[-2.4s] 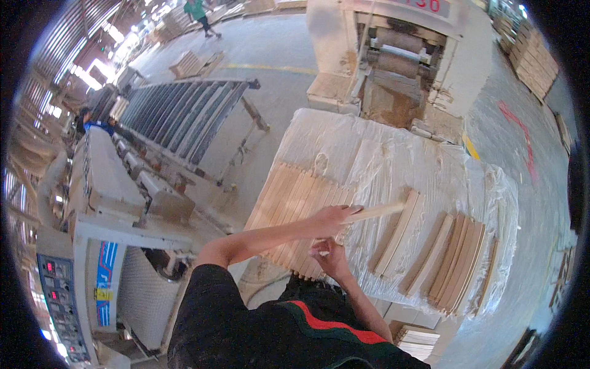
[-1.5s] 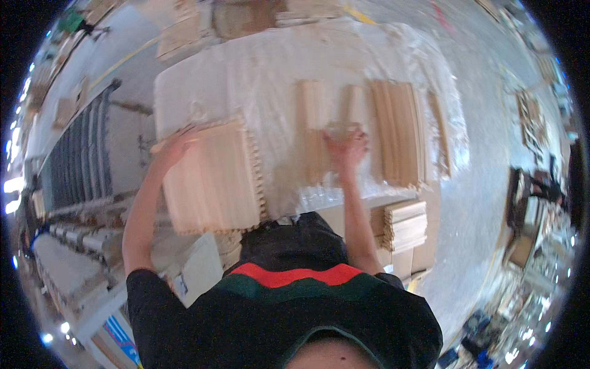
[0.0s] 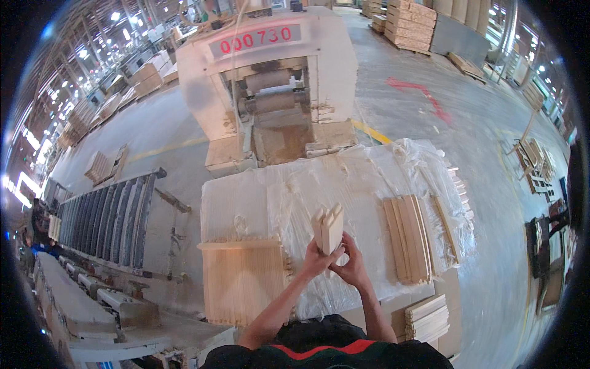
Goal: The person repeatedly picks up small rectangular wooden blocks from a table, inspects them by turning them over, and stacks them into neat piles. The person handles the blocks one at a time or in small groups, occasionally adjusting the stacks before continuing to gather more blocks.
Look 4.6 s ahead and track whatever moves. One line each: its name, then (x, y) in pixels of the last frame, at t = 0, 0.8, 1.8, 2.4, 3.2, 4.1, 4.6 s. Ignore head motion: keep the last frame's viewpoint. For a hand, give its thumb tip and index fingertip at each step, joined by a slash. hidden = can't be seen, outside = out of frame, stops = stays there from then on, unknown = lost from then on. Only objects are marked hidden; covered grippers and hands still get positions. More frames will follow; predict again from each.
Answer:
bunch of three wooden slats: (327, 232) (336, 283) (328, 282) (326, 242) (332, 277) (333, 276) (325, 269)
left hand: (342, 250)/(336, 237) (349, 292)/(336, 268) (337, 290)/(339, 270) (269, 230)/(268, 219) (349, 284)/(336, 253) (346, 282)/(340, 251) (338, 287)/(321, 238)
right hand: (328, 261)/(339, 235) (335, 289)/(338, 263) (320, 295)/(333, 256) (331, 281)/(358, 221) (316, 283)/(330, 260) (339, 279)/(343, 258) (328, 279)/(327, 262)

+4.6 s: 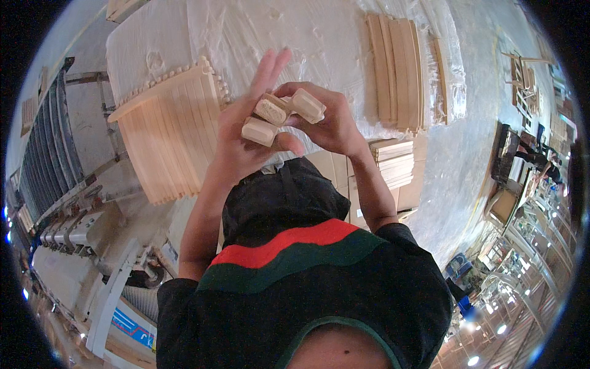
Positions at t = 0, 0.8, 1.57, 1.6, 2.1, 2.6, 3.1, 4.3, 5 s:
bunch of three wooden slats: (278, 113) (275, 92) (169, 148) (168, 149) (152, 111) (163, 103) (168, 99) stops
bundle of wooden slats: (395, 72) (395, 72) (395, 72) (395, 72) (395, 72) (395, 72) (394, 72) (364, 63) (326, 121)
left hand: (307, 150)/(266, 51) (306, 128)/(256, 62) (133, 150)/(130, 143) (127, 157)/(125, 150) (139, 127)/(113, 111) (139, 130)/(114, 109) (212, 71)/(210, 55) (370, 50)/(368, 51) (344, 144)/(313, 34)
right hand: (286, 122)/(282, 92) (275, 125)/(280, 83) (218, 143)/(204, 118) (209, 146)/(190, 123) (189, 114)/(181, 73) (193, 78)/(211, 53) (402, 76)/(429, 82) (372, 67)/(390, 54) (330, 152)/(365, 68)

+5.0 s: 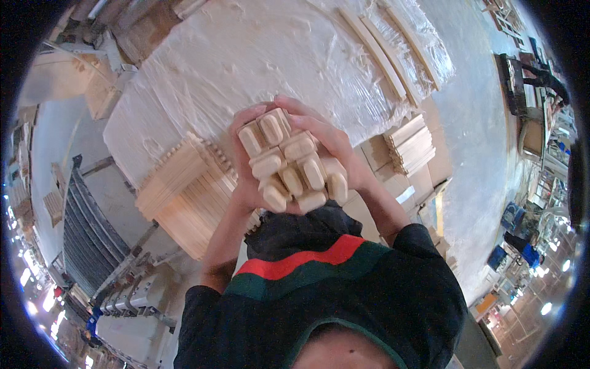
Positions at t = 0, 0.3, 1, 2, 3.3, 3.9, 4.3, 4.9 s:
bundle of wooden slats: (290, 161) (289, 158) (278, 158) (277, 162) (266, 161) (275, 173) (287, 174) (276, 181)
bunch of four wooden slats: hidden hidden hidden hidden hidden (263, 133) (311, 76) (236, 93)
left hand: (310, 178)/(238, 99) (316, 200)/(246, 107) (310, 189)/(245, 119) (302, 186)/(307, 164) (292, 182)/(288, 162) (293, 191)/(295, 174) (303, 196)/(303, 182) (323, 204)/(322, 191)
right hand: (295, 193)/(287, 112) (299, 199)/(284, 117) (307, 210)/(284, 107) (294, 165)/(251, 120) (281, 79)/(257, 80) (291, 143)/(245, 123) (272, 78)/(296, 53) (273, 107)/(255, 77)

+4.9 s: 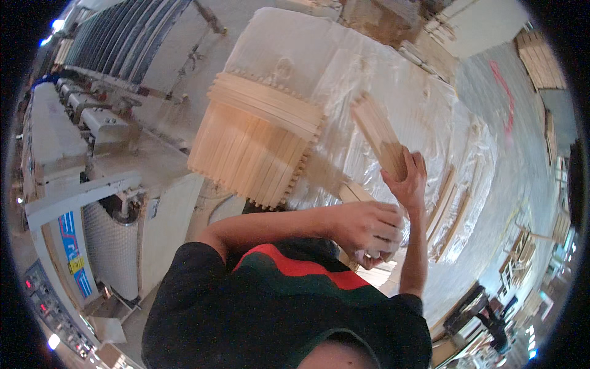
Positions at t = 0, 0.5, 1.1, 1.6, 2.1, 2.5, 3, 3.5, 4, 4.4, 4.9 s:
bundle of wooden slats: (366, 217) (343, 211) (366, 216) (377, 231) (377, 217) (372, 213) (378, 212) (378, 205) (447, 208) (497, 189) (442, 150)
bunch of four wooden slats: (380, 138) (258, 122) stops
left hand: (378, 258)/(392, 252) (361, 264)/(372, 248) (373, 223)/(390, 210) (376, 259)/(413, 209) (369, 244)/(406, 194) (367, 237)/(403, 189) (369, 238)/(405, 194) (374, 224)/(396, 171) (396, 218)/(425, 166) (481, 219)/(506, 191) (445, 165)/(451, 150)
right hand: (386, 173)/(402, 150) (253, 147)/(248, 118) (371, 246)/(373, 167) (360, 237)/(386, 203) (354, 231)/(394, 194) (362, 233)/(390, 211) (401, 247)/(422, 243) (376, 210)/(406, 207) (495, 229)/(523, 231) (494, 187)/(515, 181) (463, 214)/(457, 221)

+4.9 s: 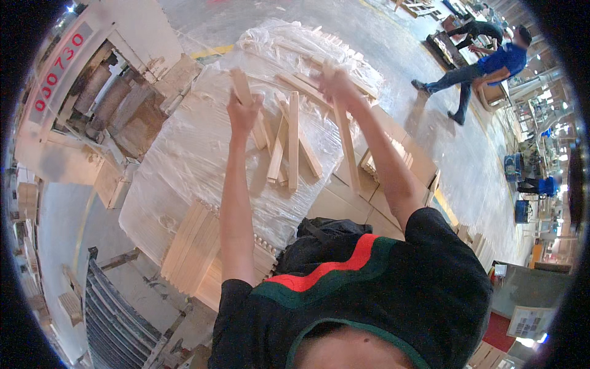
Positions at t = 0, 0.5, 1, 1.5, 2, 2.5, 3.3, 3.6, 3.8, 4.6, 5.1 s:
bundle of wooden slats: (245, 100) (212, 168) (217, 241) (207, 289) (195, 278) (198, 271) (219, 316) (217, 316) (216, 320) (229, 285) (222, 266)
left hand: (259, 98)/(246, 89) (239, 167)/(230, 163) (257, 251)/(228, 232) (258, 286)/(234, 268) (226, 280)/(213, 268) (225, 274)/(216, 267) (227, 303)/(215, 292) (229, 305)/(213, 295) (228, 312)/(201, 304) (207, 307)/(197, 314) (215, 287)/(188, 288)
right hand: (309, 80)/(318, 85) (295, 156)/(284, 148) (223, 263)/(212, 232) (169, 314)/(172, 299) (172, 284)/(178, 261) (167, 271)/(175, 255) (220, 346)/(184, 333) (224, 341)/(181, 324) (240, 334)/(193, 300) (243, 274)/(218, 275) (247, 256)/(231, 212)

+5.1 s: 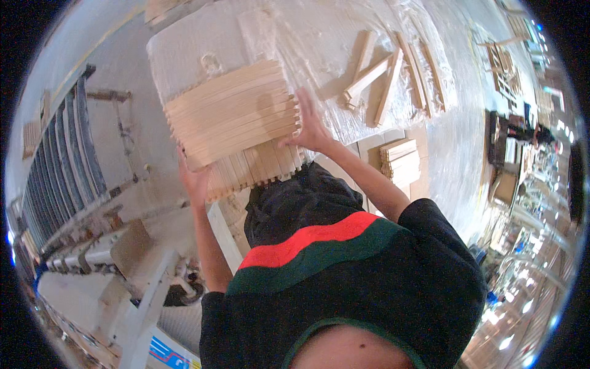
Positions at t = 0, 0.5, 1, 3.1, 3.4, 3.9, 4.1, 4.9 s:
bunch of three wooden slats: (372, 77) (372, 77) (366, 73) (391, 71) (362, 115) (339, 148) (322, 146) (221, 186)
left hand: (214, 159)/(181, 145) (210, 153)/(183, 133) (364, 63)/(352, 63) (383, 158)/(402, 104) (432, 157)/(391, 30) (396, 153)/(385, 92) (373, 155)/(343, 84) (185, 193)/(190, 176)
right hand: (279, 143)/(298, 93) (295, 133)/(316, 93) (364, 75)/(370, 84) (379, 106)/(384, 85) (340, 115)/(367, 80) (310, 136)/(327, 90) (305, 134)/(314, 86) (263, 189)/(239, 167)

